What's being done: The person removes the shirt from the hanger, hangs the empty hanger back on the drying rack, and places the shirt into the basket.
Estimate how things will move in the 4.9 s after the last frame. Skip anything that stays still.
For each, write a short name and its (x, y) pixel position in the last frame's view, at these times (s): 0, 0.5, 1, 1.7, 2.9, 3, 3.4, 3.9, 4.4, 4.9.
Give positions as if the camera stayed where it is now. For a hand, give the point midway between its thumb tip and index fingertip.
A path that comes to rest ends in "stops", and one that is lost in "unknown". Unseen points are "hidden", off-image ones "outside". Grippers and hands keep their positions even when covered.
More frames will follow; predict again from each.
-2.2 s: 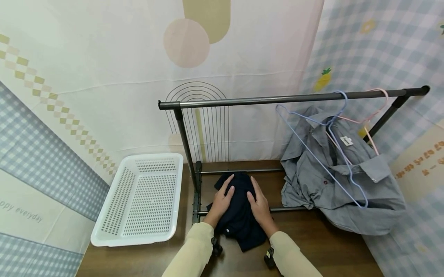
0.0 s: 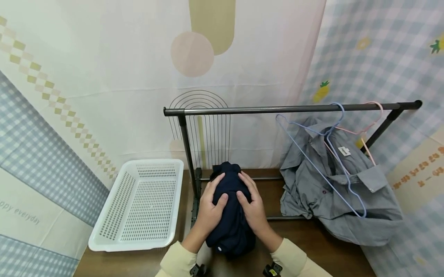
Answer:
navy blue shirt: (231, 211) (213, 210) (193, 212) (164, 209) (161, 207) (162, 208) (166, 207) (152, 208) (150, 206) (147, 207)
left hand: (228, 183) (212, 187) (192, 189) (165, 174) (157, 171) (156, 172) (158, 175) (188, 190) (188, 200) (166, 187)
right hand: (239, 182) (223, 186) (203, 186) (176, 173) (174, 171) (175, 175) (198, 192) (235, 194) (257, 191) (274, 188)

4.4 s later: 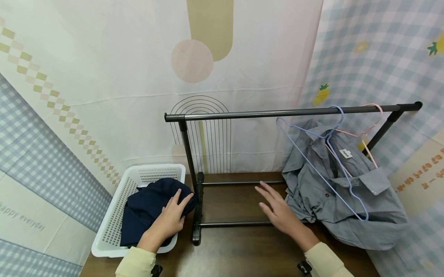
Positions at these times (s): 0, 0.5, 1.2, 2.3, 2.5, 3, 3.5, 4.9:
left hand: (190, 204) (168, 192) (171, 181) (176, 193) (176, 194) (176, 192) (182, 179) (180, 191)
right hand: (259, 195) (276, 192) (279, 196) (276, 199) (275, 200) unknown

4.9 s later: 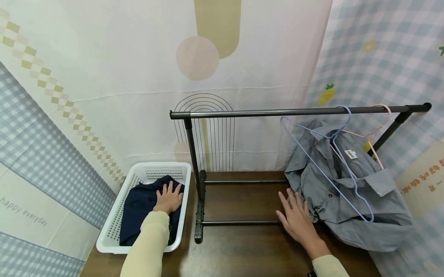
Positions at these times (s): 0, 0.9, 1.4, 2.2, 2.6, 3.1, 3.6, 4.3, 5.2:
left hand: (183, 188) (158, 183) (158, 184) (163, 191) (163, 187) (179, 183) (183, 191) (181, 199) (176, 194)

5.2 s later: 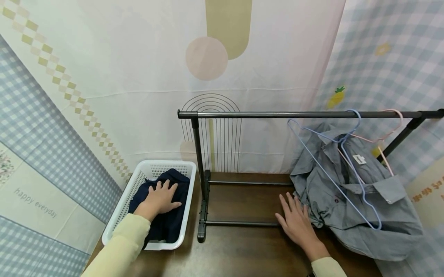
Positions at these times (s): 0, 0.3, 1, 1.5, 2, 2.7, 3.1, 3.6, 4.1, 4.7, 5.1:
left hand: (180, 193) (175, 195) (175, 210) (174, 201) (158, 188) (168, 196) (167, 196) (170, 186) (186, 186) (208, 196) (217, 197)
right hand: (278, 203) (278, 204) (278, 205) (277, 205) (276, 205) (278, 205) (279, 205) (279, 200) (280, 197) (292, 200) (318, 208)

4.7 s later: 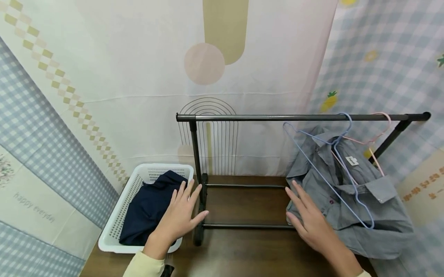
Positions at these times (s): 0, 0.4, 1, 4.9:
left hand: (206, 197) (215, 199) unknown
right hand: (288, 200) (312, 207) (364, 190) unknown

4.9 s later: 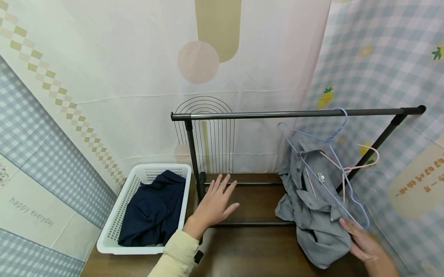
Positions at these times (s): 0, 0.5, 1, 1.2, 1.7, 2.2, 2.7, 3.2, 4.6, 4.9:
gray collared shirt: hidden hidden (297, 208) (294, 207) (290, 206) (286, 204) (282, 203) (280, 199) (249, 191) (247, 195)
pink hanger: hidden hidden (297, 187) (290, 187) (275, 187) (265, 185) (267, 179) (271, 170) (237, 146) (232, 152)
left hand: (239, 192) (243, 190) (244, 189) (244, 188) (259, 180) (270, 177) (276, 173) (284, 162) (249, 127) (241, 133)

